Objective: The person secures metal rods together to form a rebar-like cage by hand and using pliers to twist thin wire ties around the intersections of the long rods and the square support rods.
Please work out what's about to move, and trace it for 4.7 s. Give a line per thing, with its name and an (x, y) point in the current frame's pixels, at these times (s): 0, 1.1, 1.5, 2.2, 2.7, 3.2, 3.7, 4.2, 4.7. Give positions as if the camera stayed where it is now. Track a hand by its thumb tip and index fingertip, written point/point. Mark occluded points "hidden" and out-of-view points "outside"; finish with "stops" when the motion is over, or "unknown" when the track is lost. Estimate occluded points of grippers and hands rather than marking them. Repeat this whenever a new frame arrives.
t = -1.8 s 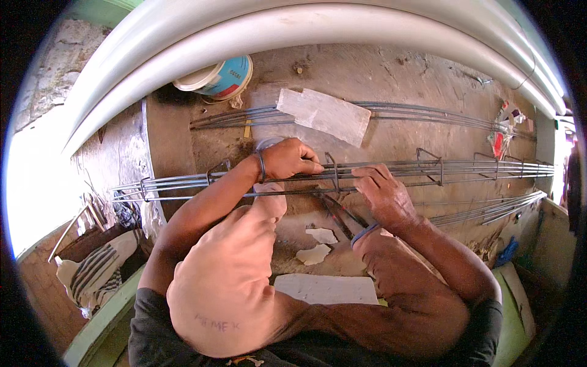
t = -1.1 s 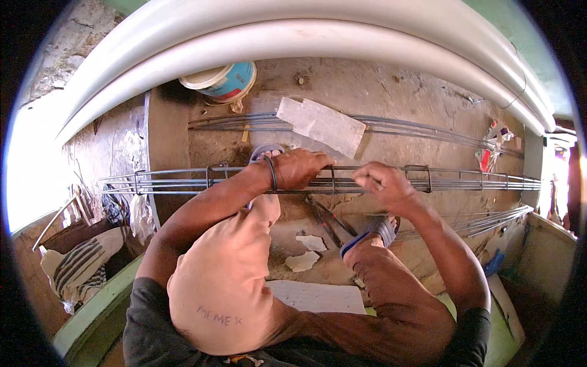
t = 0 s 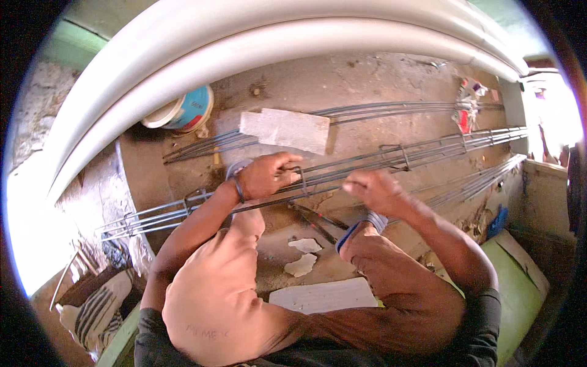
thin tie wire: hidden hidden hidden hidden hidden (336, 139) (325, 152) (322, 163) (316, 165)
left hand: (299, 174)/(301, 162) (311, 172)/(297, 174) (305, 173)/(294, 176) (309, 172)/(299, 177) (304, 146)/(302, 149) (328, 145)/(329, 160) (305, 154)/(315, 145) (308, 183)/(315, 172) (316, 181)/(310, 172)
right hand: (350, 186)/(349, 179) (345, 212)/(353, 212) (320, 192)/(320, 181) (302, 184)/(304, 177) (358, 203)/(356, 201) (352, 139)/(349, 136) (339, 146)/(341, 147) (336, 157)/(336, 161) (329, 159)/(327, 158)

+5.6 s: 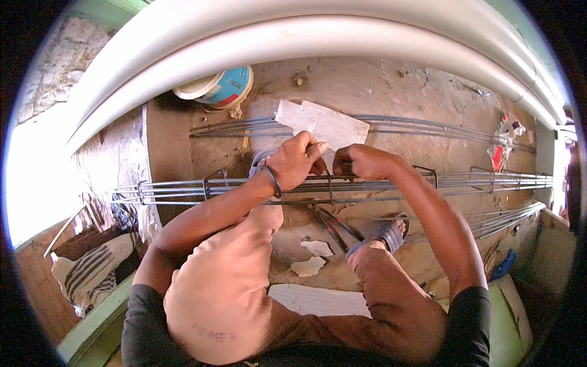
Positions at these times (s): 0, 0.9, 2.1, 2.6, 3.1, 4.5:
thin tie wire: (331, 156) (333, 168) (330, 169) (334, 170) (337, 168) (333, 173)
left hand: (326, 145)/(318, 151) (324, 141)/(325, 155) (318, 176)/(329, 163) (327, 171)/(327, 166) (333, 173)/(332, 168) (317, 182)/(325, 172)
right hand: (342, 172)/(339, 170) (340, 164)/(346, 162) (335, 170)/(336, 168) (341, 169)/(342, 162) (348, 164)/(350, 161) (343, 167)/(346, 165)

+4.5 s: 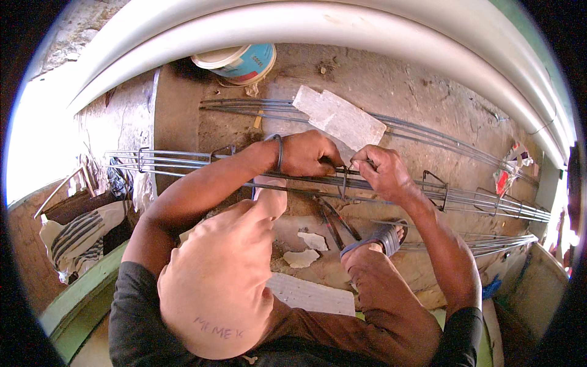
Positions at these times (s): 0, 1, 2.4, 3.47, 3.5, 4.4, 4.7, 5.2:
left hand: (330, 175)/(338, 166) (325, 175)/(345, 160) (307, 172)/(315, 173) (337, 173)/(340, 165) (339, 171)/(340, 163) (344, 161)/(344, 160) (346, 167)/(343, 163) (331, 179)/(332, 172)
right hand: (358, 163)/(361, 163) (363, 167)/(365, 164) (352, 168)/(345, 164) (356, 176)/(360, 171) (357, 178)/(360, 173) (359, 177)/(362, 174) (363, 181)/(366, 177) (360, 176)/(360, 167)

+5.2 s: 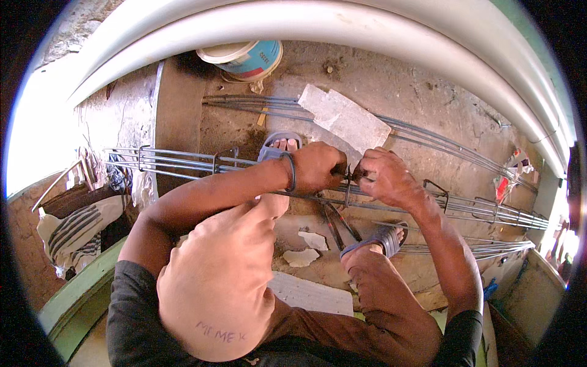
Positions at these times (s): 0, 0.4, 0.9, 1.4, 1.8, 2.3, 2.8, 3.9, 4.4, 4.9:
left hand: (335, 180)/(336, 173) (345, 180)/(343, 171) (343, 181)/(343, 172) (341, 178)/(350, 171) (337, 178)/(344, 173) (343, 179)/(345, 170) (350, 174)/(349, 168) (353, 169)/(345, 164) (351, 165)/(351, 168) (336, 130)/(337, 136)
right hand: (365, 179)/(365, 169) (362, 179)/(362, 171) (356, 171)/(360, 163) (361, 180)/(365, 173) (360, 186)/(361, 182) (361, 166)/(366, 165) (368, 186)/(376, 181) (441, 169)/(439, 165) (401, 248)/(397, 245) (332, 251)/(340, 219)

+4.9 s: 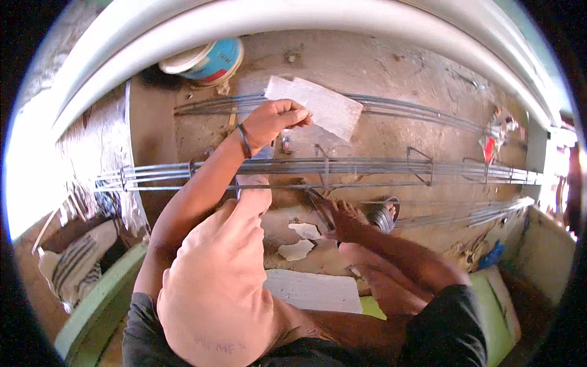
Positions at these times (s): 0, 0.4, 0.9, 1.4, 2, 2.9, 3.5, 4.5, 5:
long-handled pliers: (320, 206) (320, 201) (325, 219) (369, 132) (359, 114) (374, 121) (372, 123) (364, 102) (355, 102)
thin tie wire: (320, 151) (320, 151) (320, 151) (320, 151) (320, 151) (320, 151) (331, 157) (325, 155) (321, 152)
left hand: (304, 114)/(306, 120) (272, 86)/(283, 88) (284, 91)/(291, 94) (301, 177)/(309, 157) (306, 177)/(316, 158) (309, 176)/(314, 160) (323, 163)/(324, 142) (373, 123)/(372, 123) (370, 138)/(361, 134)
right hand: (325, 238)/(327, 204) (328, 226)/(329, 197) (343, 238)/(341, 217) (423, 149)/(395, 132) (411, 78)/(356, 88) (421, 90)/(372, 99) (411, 88)/(377, 90) (367, 39)/(368, 50) (353, 32)/(335, 40)

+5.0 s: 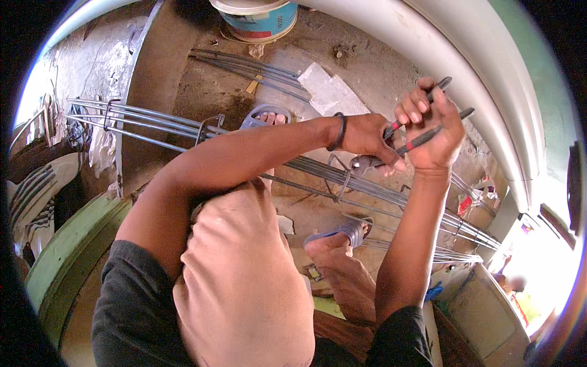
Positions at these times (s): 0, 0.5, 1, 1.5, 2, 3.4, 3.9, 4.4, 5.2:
long-handled pliers: (404, 139) (397, 121) (401, 124) (395, 125) (408, 143) (410, 171) (410, 166) (396, 174) (390, 177)
left hand: (396, 173)/(385, 164) (397, 156)/(391, 133) (394, 157)/(389, 131) (387, 154)/(401, 157) (376, 166)/(383, 146) (383, 182)/(377, 175) (391, 181)/(385, 171) (325, 204)/(344, 170) (317, 205)/(342, 174)
right hand: (447, 91)/(421, 81) (369, 184)/(366, 178) (381, 161)/(377, 158) (447, 98)/(404, 64) (434, 106)/(433, 106) (459, 166)/(453, 156) (420, 173)/(409, 137) (418, 181)/(410, 160) (420, 188)/(419, 173)

